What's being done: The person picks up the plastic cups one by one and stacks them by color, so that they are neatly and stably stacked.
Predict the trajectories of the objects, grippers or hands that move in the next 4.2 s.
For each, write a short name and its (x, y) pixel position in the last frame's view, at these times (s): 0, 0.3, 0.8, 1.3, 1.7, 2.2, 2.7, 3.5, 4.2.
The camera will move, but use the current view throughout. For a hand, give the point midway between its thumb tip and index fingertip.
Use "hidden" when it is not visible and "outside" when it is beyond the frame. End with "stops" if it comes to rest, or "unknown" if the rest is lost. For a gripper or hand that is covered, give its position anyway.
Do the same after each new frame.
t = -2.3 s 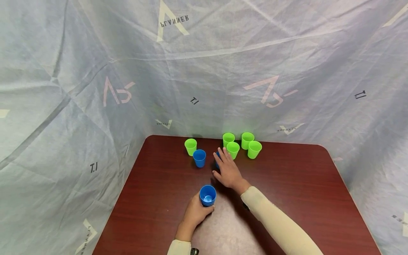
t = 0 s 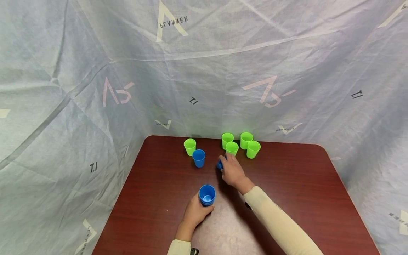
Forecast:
blue plastic cup: (221, 164) (221, 162) (219, 163) (218, 168) (216, 174) (213, 180) (211, 185) (208, 192) (206, 195)
right hand: (221, 163) (222, 160) (224, 157) (225, 159) (220, 163) (215, 168) (209, 175) (200, 189) (199, 195)

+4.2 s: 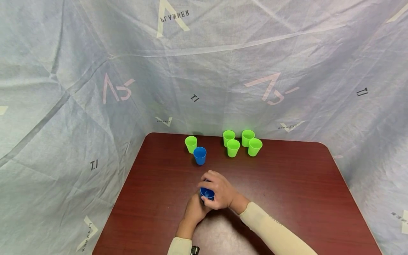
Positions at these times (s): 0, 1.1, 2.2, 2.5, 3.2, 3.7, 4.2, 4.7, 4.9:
right hand: (200, 193) (201, 184) (202, 165) (199, 164) (196, 162) (196, 159) (196, 159) (198, 159) (200, 159)

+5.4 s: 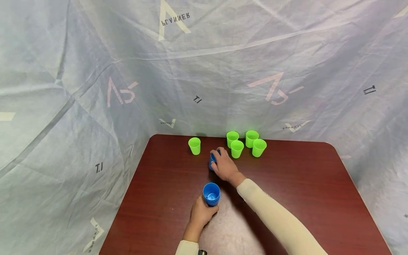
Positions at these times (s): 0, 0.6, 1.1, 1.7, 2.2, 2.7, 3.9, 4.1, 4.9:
blue plastic cup: (213, 161) (216, 160) (216, 161) (215, 168) (212, 179) (211, 186) (209, 194) (209, 196) (211, 192)
left hand: (215, 203) (215, 203) (215, 203) (215, 202) (214, 201) (215, 202) (215, 201) (214, 200) (216, 189)
right hand: (212, 157) (217, 151) (216, 152) (215, 158) (210, 169) (209, 180) (206, 195) (206, 195) (205, 190)

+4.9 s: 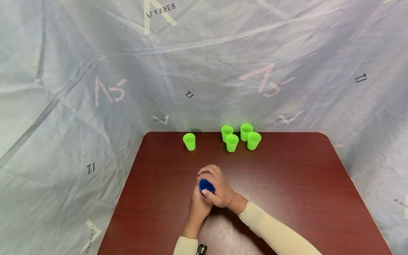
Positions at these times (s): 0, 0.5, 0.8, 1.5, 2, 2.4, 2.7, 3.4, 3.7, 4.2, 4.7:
right hand: (200, 186) (199, 176) (201, 172) (198, 154) (192, 150) (188, 148) (186, 148) (185, 147) (184, 143) (187, 144) (194, 147)

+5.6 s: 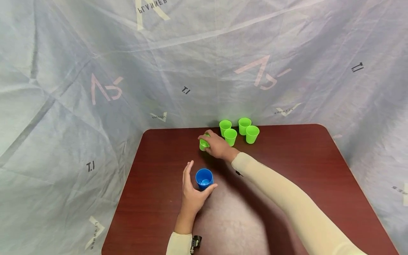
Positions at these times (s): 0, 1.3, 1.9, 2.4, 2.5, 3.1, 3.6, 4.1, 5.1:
green plastic cup: (205, 143) (223, 154) (229, 160) (233, 164) (234, 165) (236, 170) (237, 174) (237, 178) (239, 179)
left hand: (205, 174) (235, 187) (232, 182) (233, 176) (234, 175) (234, 170) (238, 174) (239, 178) (240, 180)
right hand: (202, 144) (218, 149) (225, 156) (229, 160) (230, 161) (231, 169) (232, 177) (237, 164) (245, 144)

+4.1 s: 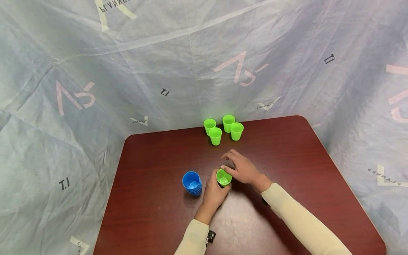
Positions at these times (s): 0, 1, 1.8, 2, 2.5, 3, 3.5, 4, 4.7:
green plastic cup: (237, 131) (237, 131) (237, 131) (237, 131) (235, 133) (235, 136) (235, 142) (234, 147) (231, 153)
right hand: (222, 163) (229, 142) (231, 132) (231, 132) (233, 131) (234, 133) (236, 136) (235, 140) (233, 142)

